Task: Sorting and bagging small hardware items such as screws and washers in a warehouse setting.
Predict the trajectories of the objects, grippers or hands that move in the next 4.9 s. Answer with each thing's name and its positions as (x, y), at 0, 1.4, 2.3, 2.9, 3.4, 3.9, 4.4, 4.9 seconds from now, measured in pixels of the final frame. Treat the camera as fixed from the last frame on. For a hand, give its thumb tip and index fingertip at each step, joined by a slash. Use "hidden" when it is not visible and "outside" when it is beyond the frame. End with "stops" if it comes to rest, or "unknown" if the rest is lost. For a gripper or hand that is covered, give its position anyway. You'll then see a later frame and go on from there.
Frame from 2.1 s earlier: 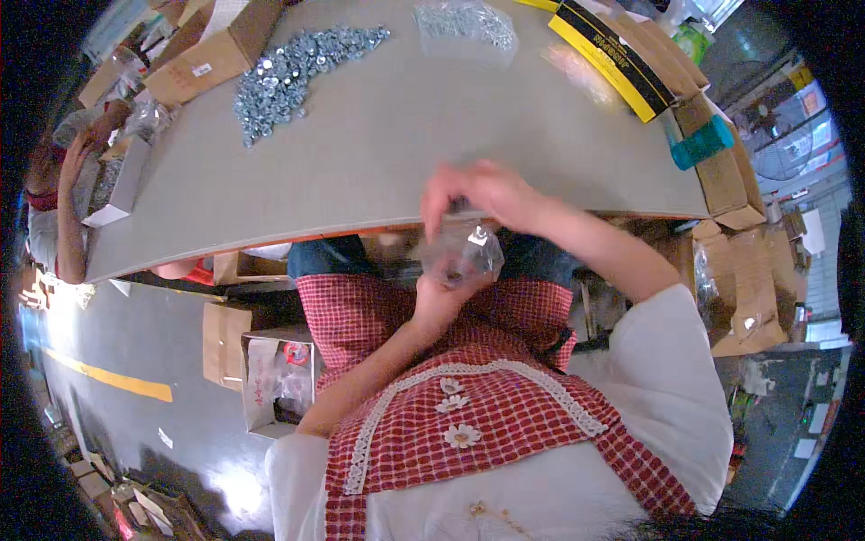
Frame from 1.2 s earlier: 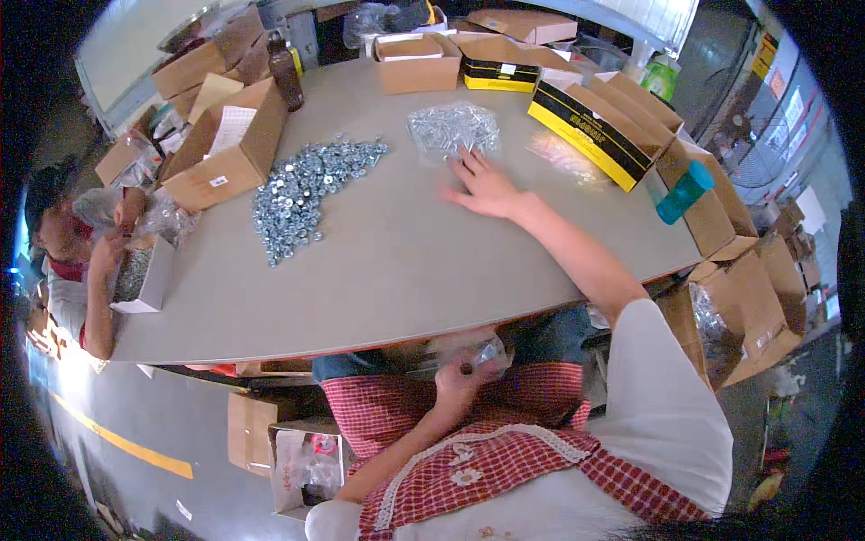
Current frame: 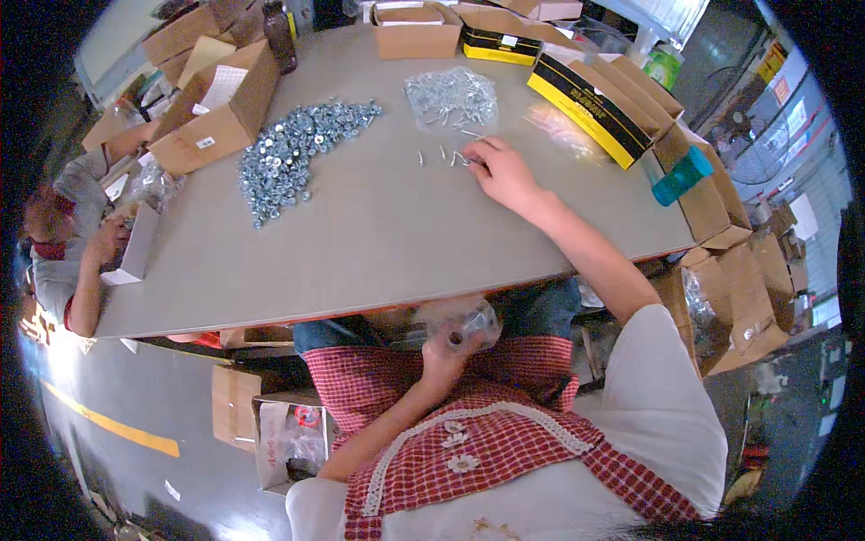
small clear zip bag: hidden (421, 365) (468, 317) (545, 301) hidden hidden hidden hidden
small clear zip bag: hidden hidden hidden hidden hidden (578, 156) (490, 264) (470, 289)
left hand: (479, 337)/(466, 329) (447, 373)/(440, 348) (448, 299)/(446, 293) (520, 274)/(521, 271) (451, 241)/(454, 231) (451, 244)/(452, 241) (469, 244)/(470, 245) (454, 276)/(442, 286)
right hand: (478, 167)/(469, 155) (481, 335)/(460, 336) (483, 301)/(491, 286) (569, 306)/(565, 316) (600, 196)/(604, 187) (589, 168)/(590, 167) (504, 252)/(502, 242) (486, 303)/(484, 305)

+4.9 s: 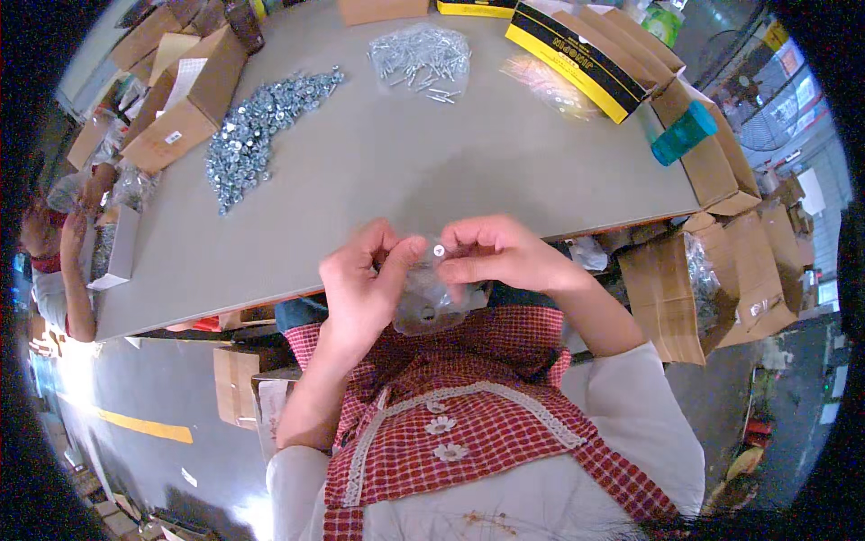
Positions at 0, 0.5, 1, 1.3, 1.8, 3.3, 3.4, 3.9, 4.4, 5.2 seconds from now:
clear plastic funnel: (431, 304) (431, 304) (431, 304) (431, 304) (431, 304) (431, 304) (431, 304) (440, 300) (447, 292) (466, 295)
small clear zip bag: (430, 260) (429, 264) (426, 278) (432, 283) (404, 250) (375, 246) (339, 261) hidden hidden hidden
small bunch of silver screws: (441, 95) (441, 95) (441, 95) (441, 95) (441, 95) (441, 95) (441, 95) (413, 148) hidden hidden
left hand: (412, 247)/(401, 258) (414, 264)/(409, 263) (424, 267)/(424, 271) (422, 281)/(421, 279) (392, 242)/(390, 241) (373, 244)/(366, 229) (357, 250)/(341, 252) (434, 331)/(420, 321) (464, 322)/(450, 299) (471, 309)/(454, 298)
right hand: (445, 275)/(446, 277) (447, 258)/(444, 241) (449, 274)/(448, 260) (451, 280)/(450, 267) (456, 287)/(426, 264) (426, 255)/(389, 235) (428, 145)/(410, 124) (434, 187)/(421, 152) (451, 256)/(432, 247) (309, 154)/(309, 107)

